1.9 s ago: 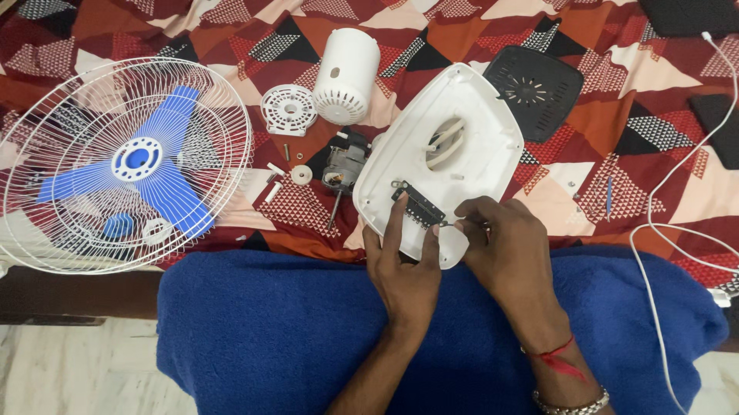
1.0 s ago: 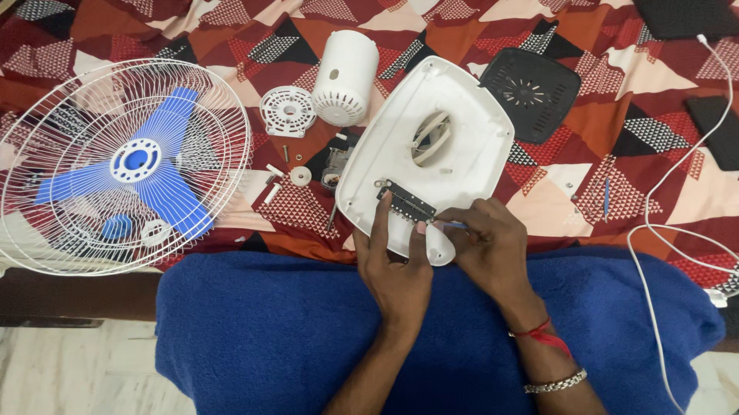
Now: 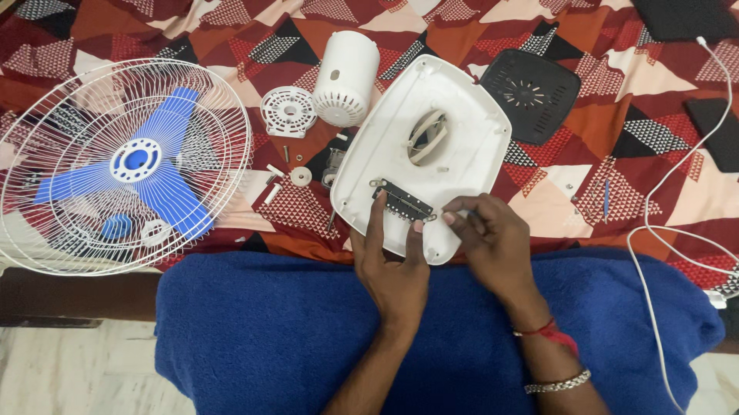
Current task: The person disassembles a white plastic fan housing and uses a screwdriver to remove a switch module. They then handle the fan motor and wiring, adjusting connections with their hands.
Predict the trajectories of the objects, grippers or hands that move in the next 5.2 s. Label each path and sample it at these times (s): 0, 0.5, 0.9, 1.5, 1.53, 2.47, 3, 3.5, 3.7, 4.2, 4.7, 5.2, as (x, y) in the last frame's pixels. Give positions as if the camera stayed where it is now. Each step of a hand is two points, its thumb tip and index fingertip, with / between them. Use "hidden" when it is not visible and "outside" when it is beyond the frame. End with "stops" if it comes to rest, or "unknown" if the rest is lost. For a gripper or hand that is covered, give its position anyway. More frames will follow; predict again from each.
white plastic fan base housing: (421, 158) (413, 156) (411, 157) (413, 155) (413, 155) (408, 157) (414, 173) (409, 172) (407, 172) (405, 172) (414, 173) (415, 177)
black switch module with blue buttons: (404, 202) (396, 200) (395, 199) (397, 199) (397, 198) (391, 201) (414, 221) (403, 220) (405, 224) (488, 181) (581, 152) (574, 142)
small blue screwdriver: (528, 201) (593, 179) hidden hidden hidden (490, 197) (517, 195) (540, 193) (551, 192) (581, 188) hidden hidden
left hand: (420, 226)/(383, 193) (414, 223)/(374, 190) (414, 224)/(372, 192) (414, 222)/(374, 189) (413, 222)/(373, 189) (410, 223)/(361, 190) (362, 209)/(353, 192) (357, 211)/(355, 196) (357, 210)/(352, 194) (354, 209)/(352, 195) (362, 208)/(363, 198) (362, 208)/(366, 200)
right hand: (448, 217)/(453, 210) (577, 183)/(581, 185) (590, 211)/(595, 209) (586, 209)/(585, 200) (593, 206)/(594, 199) (445, 214)/(483, 222) (466, 201)/(505, 186) (407, 236)/(414, 209) (410, 240)/(418, 211) (500, 198)/(564, 181) (592, 141)/(623, 137) (592, 128)/(641, 130)

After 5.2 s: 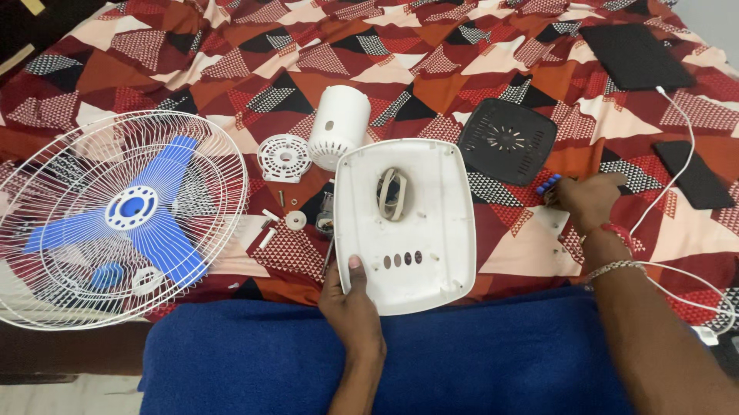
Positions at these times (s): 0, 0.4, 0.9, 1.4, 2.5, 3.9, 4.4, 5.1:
white plastic fan base housing: (404, 225) (404, 225) (402, 228) (405, 226) (496, 164) (498, 99) (503, 106) (503, 106)
small blue screwdriver: hidden hidden (517, 218) (511, 238) stops
left hand: (354, 255)/(359, 247) (354, 258)/(358, 249) (351, 261)/(354, 251) (355, 260)/(360, 251) (411, 265)/(385, 227) (375, 269)/(346, 226) (373, 268)/(344, 228) (343, 227)/(310, 213)
right hand: (566, 175)/(609, 177) (571, 168)/(590, 182) (508, 224)/(513, 239) (505, 212)/(517, 208) (512, 182)/(524, 161) (509, 124)/(526, 99) (383, 248)/(400, 208) (386, 241)/(402, 208)

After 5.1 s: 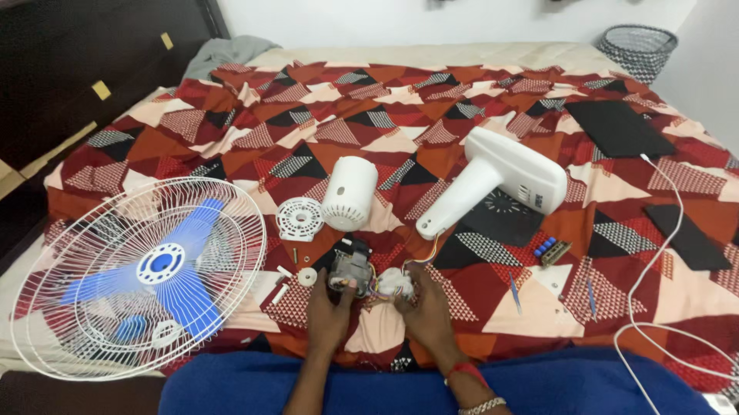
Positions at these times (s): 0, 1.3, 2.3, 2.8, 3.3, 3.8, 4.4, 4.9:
grey metal fan motor: (351, 269) (355, 269) (351, 267) (350, 270) (356, 273) (364, 273) (371, 281) (357, 289)
white plastic bracket with wires: (395, 284) (415, 270) (415, 278) stops
left hand: (354, 282)/(323, 269) (374, 328)/(335, 259) (368, 289)/(325, 254) (365, 291)/(328, 261) (336, 271)/(326, 271) (338, 273)/(335, 262) (346, 285)/(327, 259) (380, 307)/(337, 257)
right hand: (394, 296)/(408, 264) (423, 292)/(433, 265) (424, 286)/(424, 274) (373, 305)/(386, 281) (376, 290)/(379, 280) (368, 284)/(381, 270) (386, 301)/(385, 272) (388, 312)/(378, 278)

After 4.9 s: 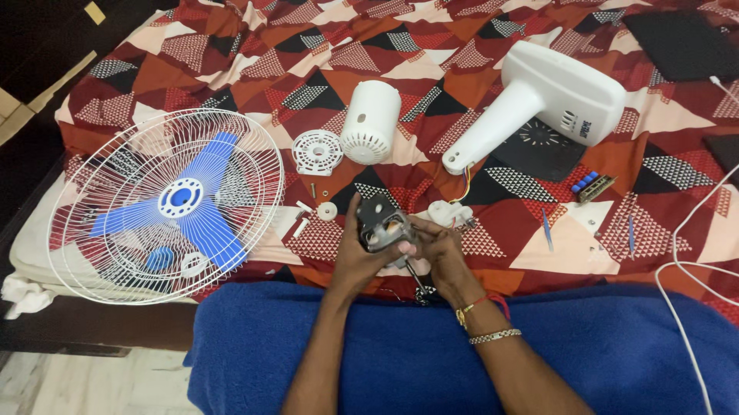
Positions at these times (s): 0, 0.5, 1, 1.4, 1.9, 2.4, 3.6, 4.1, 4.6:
small blue screwdriver: (546, 229) (546, 229) (546, 229) (546, 229) (546, 229) (546, 229) (556, 211) (546, 190) (449, 194)
grey metal fan motor: (383, 225) (435, 198) (404, 220) (380, 230) (382, 236) (387, 238) (396, 243) stops
left hand: (406, 246)/(360, 195) (396, 279)/(386, 247) (416, 258)/(389, 216) (391, 269)/(363, 214) (388, 268)/(368, 216) (394, 271)/(374, 216) (402, 268)/(392, 224) stops
right hand: (414, 251)/(403, 218) (450, 220)/(444, 202) (414, 245)/(406, 225) (403, 261)/(386, 256) (410, 270)/(411, 231) (433, 245)/(432, 227) (546, 228)/(559, 214) (539, 193)/(553, 176) (468, 193)/(453, 187)

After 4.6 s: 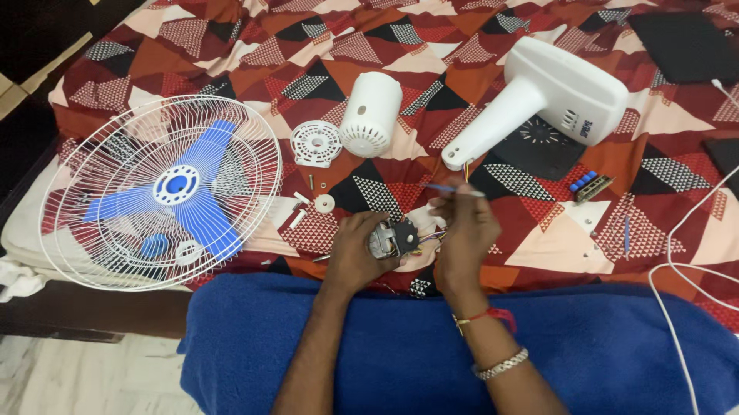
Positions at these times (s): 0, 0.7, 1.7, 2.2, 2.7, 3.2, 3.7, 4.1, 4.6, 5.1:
small blue screwdriver: (448, 189) (426, 217) (413, 219) (415, 227) (423, 216) (425, 211) (425, 219) (419, 225) (429, 216) (419, 218)
right hand: (466, 188)/(450, 182) (420, 209)/(416, 208) (413, 214)/(412, 202) (419, 219)/(414, 214) (421, 215)/(425, 190) (426, 211)/(431, 202) (421, 212)/(425, 205) (422, 219)/(416, 215) (423, 211)/(421, 200) (422, 211)/(414, 206)

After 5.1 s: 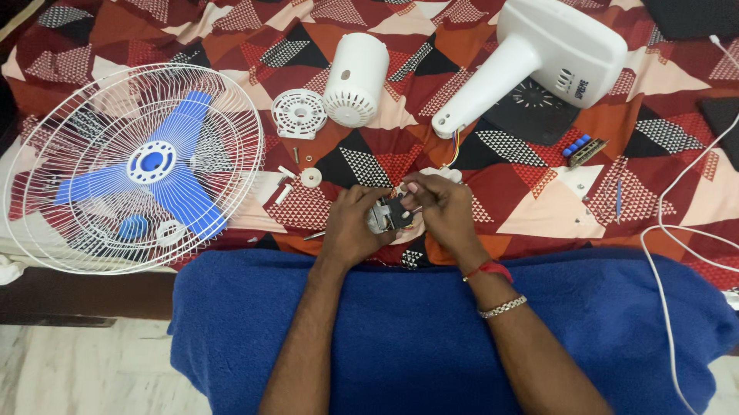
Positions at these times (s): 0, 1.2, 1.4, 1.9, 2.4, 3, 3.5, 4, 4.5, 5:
right hand: (412, 186)/(404, 180) (416, 186)/(409, 179) (417, 185)/(407, 182) (410, 182)/(404, 183) (415, 185)/(406, 173) (412, 183)/(406, 167) (407, 204)/(395, 197) (408, 200)/(403, 196) (408, 197)/(401, 189) (407, 195)/(412, 180)

